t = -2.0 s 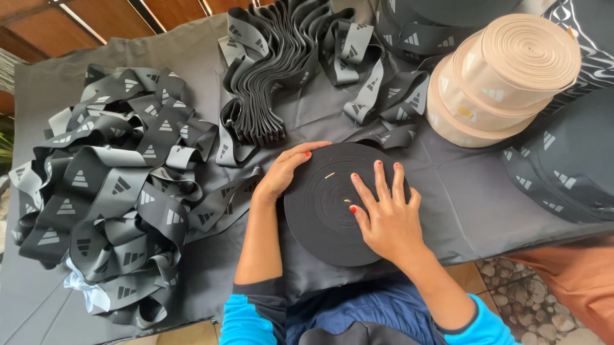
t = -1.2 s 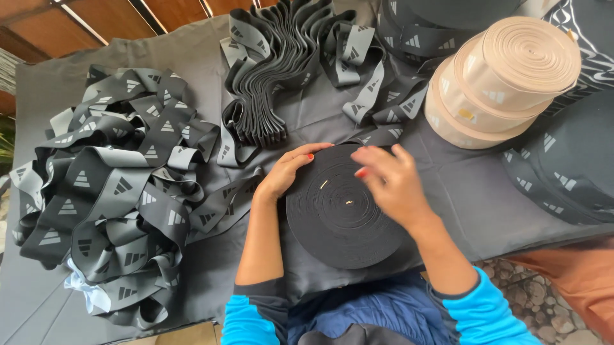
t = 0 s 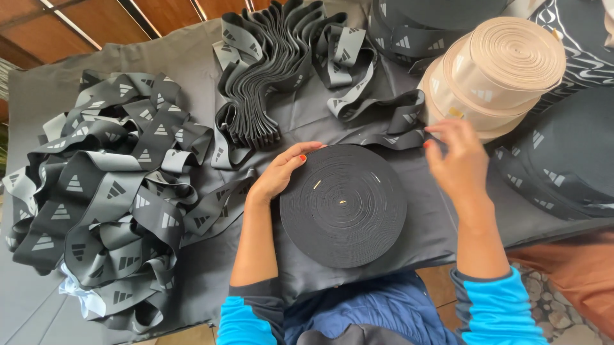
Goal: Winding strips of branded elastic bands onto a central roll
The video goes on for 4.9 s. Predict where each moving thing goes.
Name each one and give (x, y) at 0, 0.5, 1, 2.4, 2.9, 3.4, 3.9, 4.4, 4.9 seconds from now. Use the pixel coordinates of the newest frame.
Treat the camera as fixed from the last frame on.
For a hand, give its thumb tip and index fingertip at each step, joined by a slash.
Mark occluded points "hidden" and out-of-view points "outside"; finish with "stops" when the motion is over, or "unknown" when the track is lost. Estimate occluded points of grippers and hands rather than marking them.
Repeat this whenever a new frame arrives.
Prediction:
loose grey logo elastic strip: (408, 123) (418, 132) (510, 150) (432, 185) stops
right hand: (436, 143)/(432, 130) (449, 150)/(437, 133) (592, 190)/(593, 179) (333, 204)/(333, 164) (318, 188)/(327, 148) (336, 207)/(346, 172) (336, 214)/(333, 174) (332, 210)/(342, 168) (330, 212)/(340, 169)

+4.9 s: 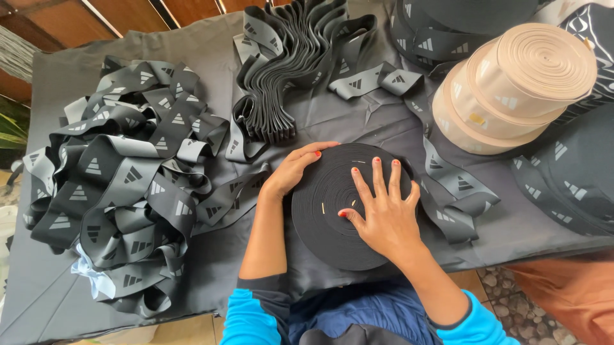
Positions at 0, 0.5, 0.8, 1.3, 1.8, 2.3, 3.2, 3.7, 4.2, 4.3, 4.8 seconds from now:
left hand: (320, 156)/(338, 144) (320, 155)/(337, 144) (319, 154)/(336, 144) (320, 156)/(336, 145) (318, 157)/(337, 145) (319, 158)/(337, 146) (318, 156)/(320, 127) (319, 154)/(332, 145) (320, 156)/(335, 146) stops
right hand: (341, 212)/(354, 169) (339, 207)/(352, 165) (338, 208)/(349, 166) (336, 200)/(346, 158) (334, 208)/(335, 164) (339, 206)/(351, 168) (328, 178)/(341, 138) (333, 184)/(345, 146) (348, 206)/(353, 172) (348, 208)/(348, 173) (351, 201)/(345, 173)

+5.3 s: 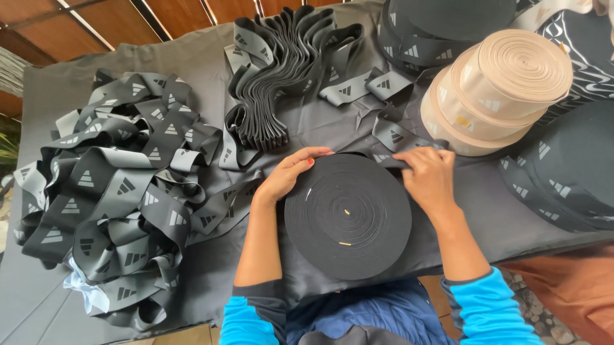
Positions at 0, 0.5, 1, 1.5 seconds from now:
loose grey logo elastic strip: (403, 144) (429, 158) (431, 164) (431, 164)
right hand: (406, 166)/(399, 155) (441, 196)/(440, 175) (350, 189)/(363, 154) (345, 209)/(348, 177)

